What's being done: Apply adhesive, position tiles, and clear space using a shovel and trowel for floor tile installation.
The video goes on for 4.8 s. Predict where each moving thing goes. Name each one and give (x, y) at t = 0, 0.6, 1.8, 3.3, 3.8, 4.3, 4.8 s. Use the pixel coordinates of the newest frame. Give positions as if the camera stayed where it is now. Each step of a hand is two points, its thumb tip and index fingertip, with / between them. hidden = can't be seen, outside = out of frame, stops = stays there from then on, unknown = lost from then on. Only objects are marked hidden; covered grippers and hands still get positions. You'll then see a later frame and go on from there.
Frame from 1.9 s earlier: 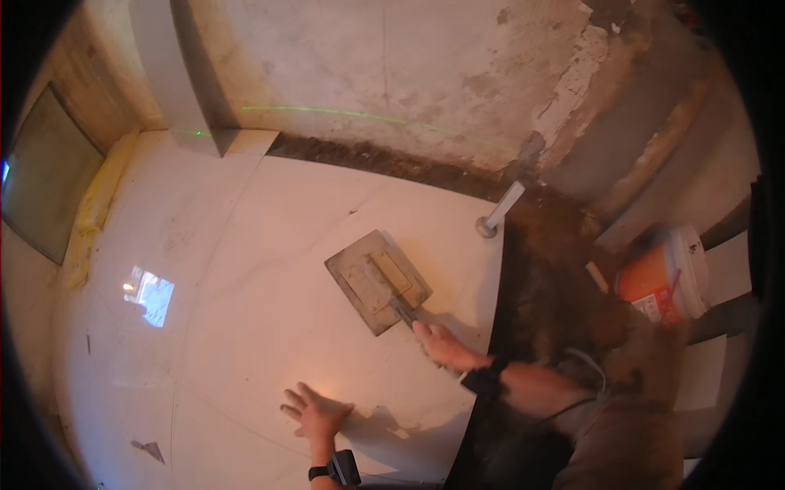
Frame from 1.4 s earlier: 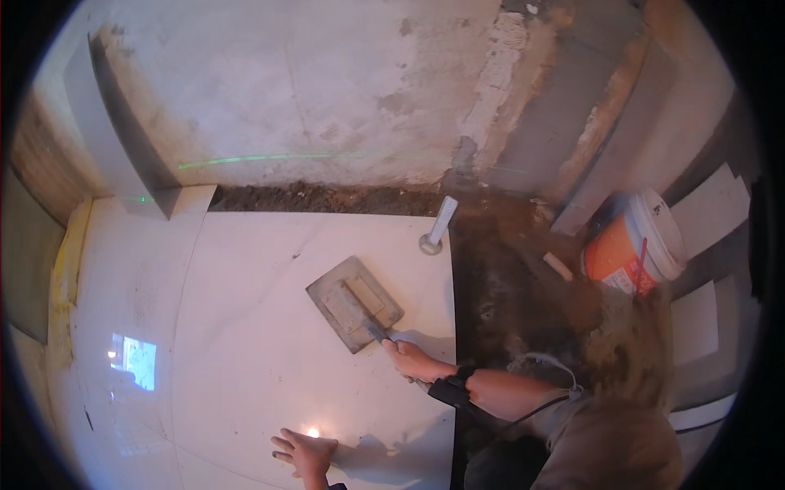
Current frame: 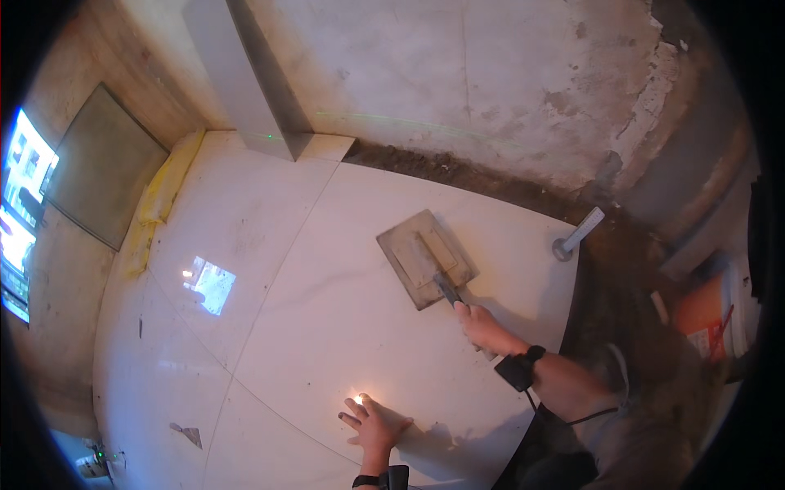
rectangular rubber tile-beating trowel: (428, 262) (422, 268) (421, 296) stops
left hand: (411, 422)/(358, 399) (396, 400)/(349, 372) outside outside unknown
right hand: (458, 301)/(469, 329) (440, 332)/(449, 348) unknown

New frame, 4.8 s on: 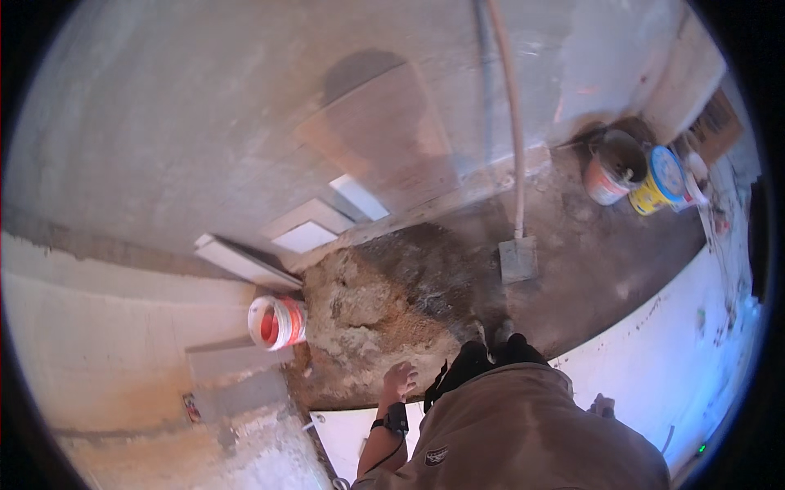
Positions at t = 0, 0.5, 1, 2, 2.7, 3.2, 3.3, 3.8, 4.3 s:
long wooden-handled shovel: (519, 153) (519, 153) (503, 130) (479, 320) (375, 455) (351, 420) (348, 412) (347, 408) (338, 385)
left hand: (409, 365)/(410, 362) (383, 412)/(387, 412) (435, 448)/(430, 446) (344, 336)/(349, 336) (397, 381)/(398, 391) (370, 397)/(364, 396) (367, 397)/(360, 396) (340, 420)/(355, 416) (349, 386)/(346, 383)
right hand: (598, 392)/(597, 402) (569, 227)/(571, 233) (475, 77)/(488, 73) (591, 373)/(579, 362) outside outside outside unknown

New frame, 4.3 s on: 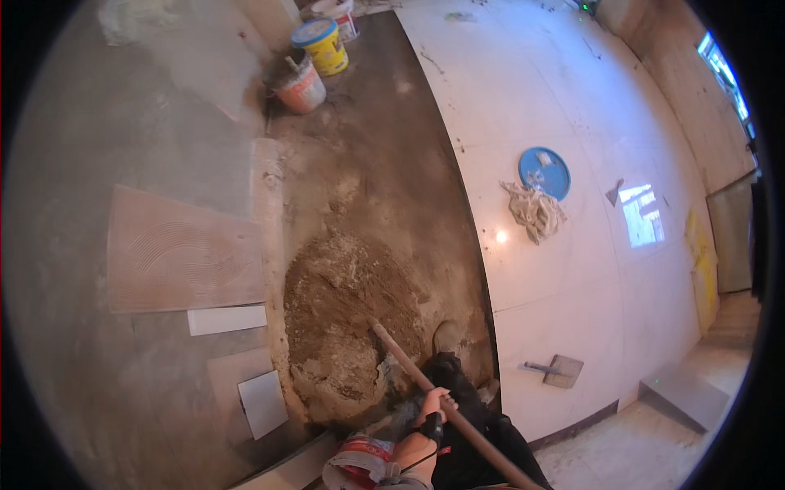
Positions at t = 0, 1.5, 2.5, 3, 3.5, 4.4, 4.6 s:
long wooden-handled shovel: (442, 402) (495, 372) (432, 379) (500, 386) (471, 344) (493, 387) (544, 364)
left hand: (448, 388)/(443, 392) (505, 376)/(502, 361) (437, 362)/(433, 367) (518, 386)/(517, 379) (432, 316)/(430, 323) (487, 377)/(484, 375) (580, 374)/(576, 369)
right hand: outside (628, 474)/(629, 477) outside outside (632, 378)/(635, 370) (624, 456)/(631, 454) (624, 394)/(627, 390)

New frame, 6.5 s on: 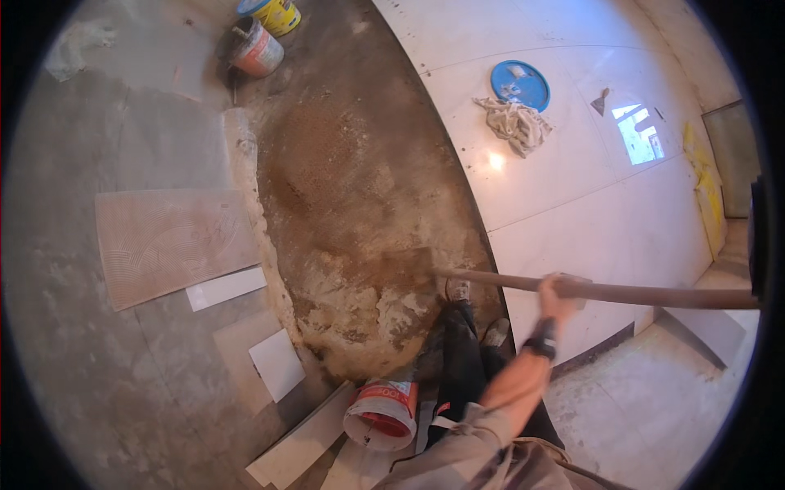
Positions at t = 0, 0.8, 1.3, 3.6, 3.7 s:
long wooden-handled shovel: (554, 288) (411, 319) (552, 305) (441, 338) (430, 352)
left hand: (552, 273)/(557, 277) (398, 292)/(397, 298) (562, 301)/(559, 295) (396, 312)/(396, 317) (389, 320)/(390, 324)
right hand: (569, 280)/(566, 279) (598, 404)/(604, 398) (624, 321)/(622, 321) (585, 403)/(590, 405) (577, 407)/(583, 407)

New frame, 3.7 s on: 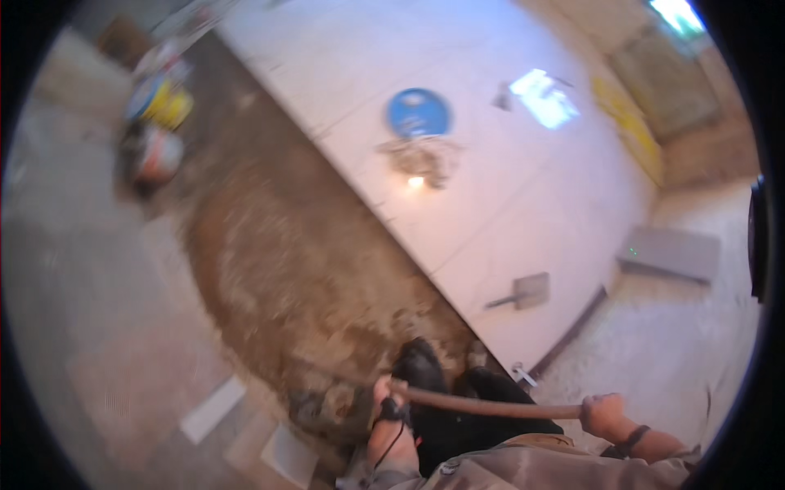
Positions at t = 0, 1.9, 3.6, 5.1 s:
long wooden-handled shovel: (435, 399) (520, 357) (497, 383) (519, 346)
left hand: (389, 374)/(391, 377) (475, 359)/(474, 362) (474, 361)/(475, 367) (511, 323)/(515, 324)
right hand: (585, 413)/(591, 412) (696, 317)/(697, 310) (685, 322)/(686, 319) (694, 292)/(696, 289)

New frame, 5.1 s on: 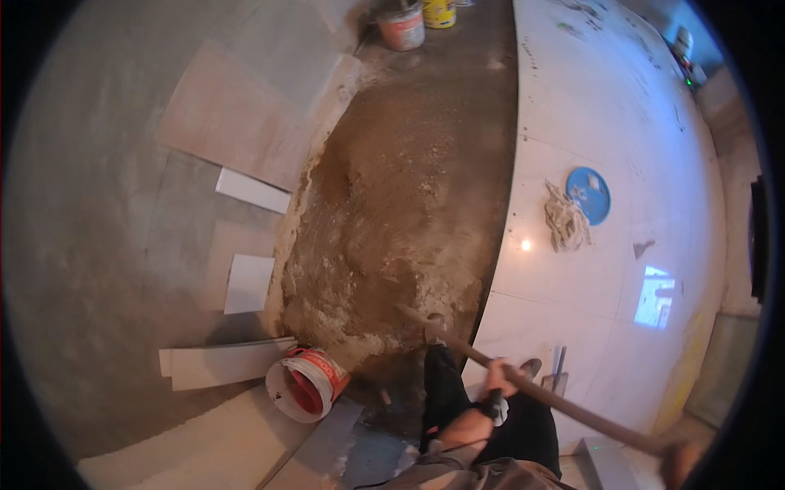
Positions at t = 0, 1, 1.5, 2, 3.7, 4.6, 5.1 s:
long wooden-handled shovel: (509, 375) (440, 354) (479, 334) (475, 347) (538, 384) (453, 367) (495, 380)
left hand: (512, 362)/(512, 366) (438, 341)/(435, 344) (456, 336)/(453, 331) (493, 351)/(491, 350) (535, 383)/(531, 367) (448, 351)/(442, 352) (501, 363)/(502, 366)
right hand: (647, 454)/(648, 456) (553, 472)/(559, 468) (574, 474)/(576, 465) (608, 454)/(610, 456) (709, 415)/(714, 406) outside (616, 482)/(619, 481)

